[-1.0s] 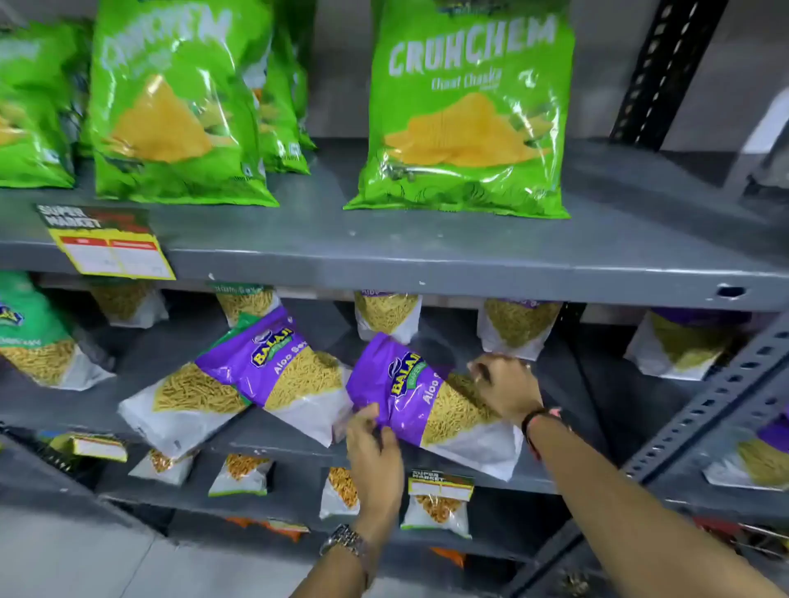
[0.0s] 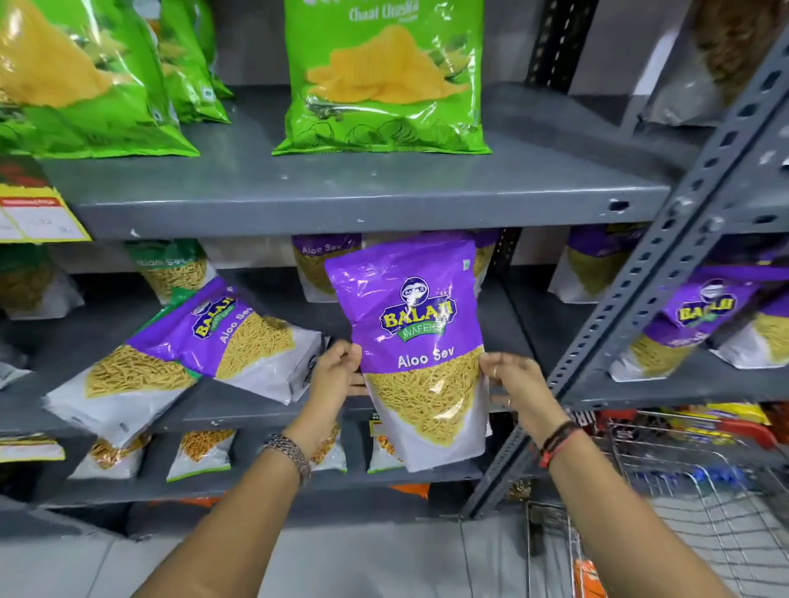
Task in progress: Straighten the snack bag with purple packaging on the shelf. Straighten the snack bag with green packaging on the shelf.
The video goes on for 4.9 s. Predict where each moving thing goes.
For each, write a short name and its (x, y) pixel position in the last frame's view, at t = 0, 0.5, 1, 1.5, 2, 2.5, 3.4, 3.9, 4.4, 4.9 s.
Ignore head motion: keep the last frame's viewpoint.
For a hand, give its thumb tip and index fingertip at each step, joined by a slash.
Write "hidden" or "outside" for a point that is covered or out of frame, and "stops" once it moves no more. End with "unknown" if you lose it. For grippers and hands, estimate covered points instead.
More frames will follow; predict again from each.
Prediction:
purple Balaji Aloo Sev bag: (417, 351) (433, 348) (429, 303) (440, 305) stops
purple Balaji Aloo Sev bag: (232, 342) (232, 342) (232, 342) (232, 342) (239, 342) (241, 345) (297, 325) (310, 310) stops
green Balaji Ratlami Sev bag: (123, 376) (123, 376) (123, 376) (123, 376) (123, 376) (123, 376) (123, 376) (123, 376) (145, 360) (135, 369)
left hand: (360, 347)/(367, 356) (371, 331)/(373, 346) (376, 287)/(382, 296) (218, 353)/(232, 353) (212, 369)/(223, 372) (194, 363)/(195, 368) (240, 313)/(241, 327) (244, 306)/(253, 305) (120, 349)/(127, 356) (113, 358)/(119, 374)
right hand: (481, 364)/(477, 363) (497, 380)/(488, 374) (472, 314)/(465, 314) (377, 351)/(366, 354) (277, 314)/(285, 319) (303, 344)/(299, 351) (360, 353)/(347, 341) (368, 362)/(358, 358) (205, 377)/(203, 380) (200, 391)/(193, 389)

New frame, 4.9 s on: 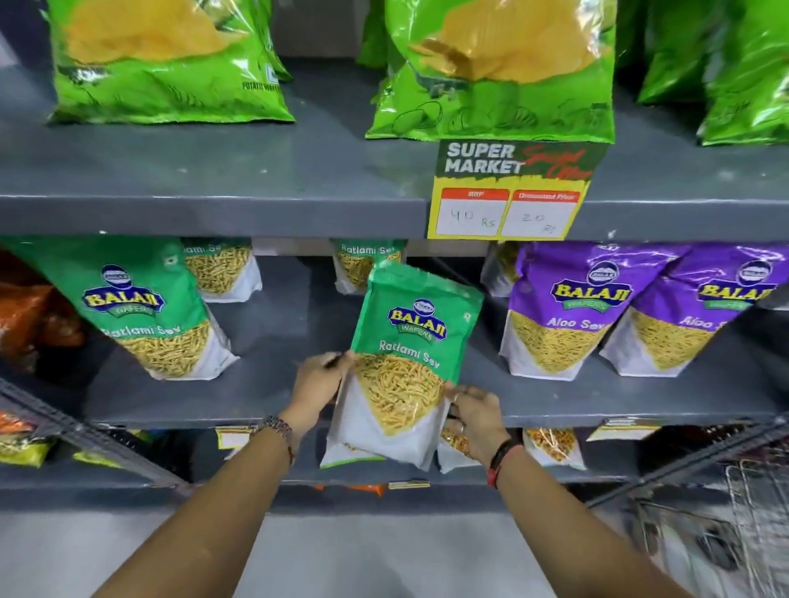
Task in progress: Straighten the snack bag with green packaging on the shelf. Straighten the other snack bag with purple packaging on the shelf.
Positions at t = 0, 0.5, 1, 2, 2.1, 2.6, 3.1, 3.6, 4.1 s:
green Balaji Ratlami Sev bag: (404, 366) (444, 369) (413, 345) (376, 304) (367, 303) stops
left hand: (354, 352)/(356, 368) (380, 377)/(389, 395) (353, 349)/(364, 363) (348, 349)/(344, 337) (338, 347)/(334, 335) (367, 381)/(369, 377) (537, 355)/(523, 351) (530, 358)/(518, 361) (672, 315)/(629, 314)
right hand: (445, 390)/(440, 388) (506, 369)/(505, 380) (470, 353)/(469, 358) (416, 356)/(407, 336) (406, 353)/(398, 335) (563, 398)/(558, 378) (578, 376)/(576, 343) (619, 390)/(606, 362) (720, 331)/(687, 332)

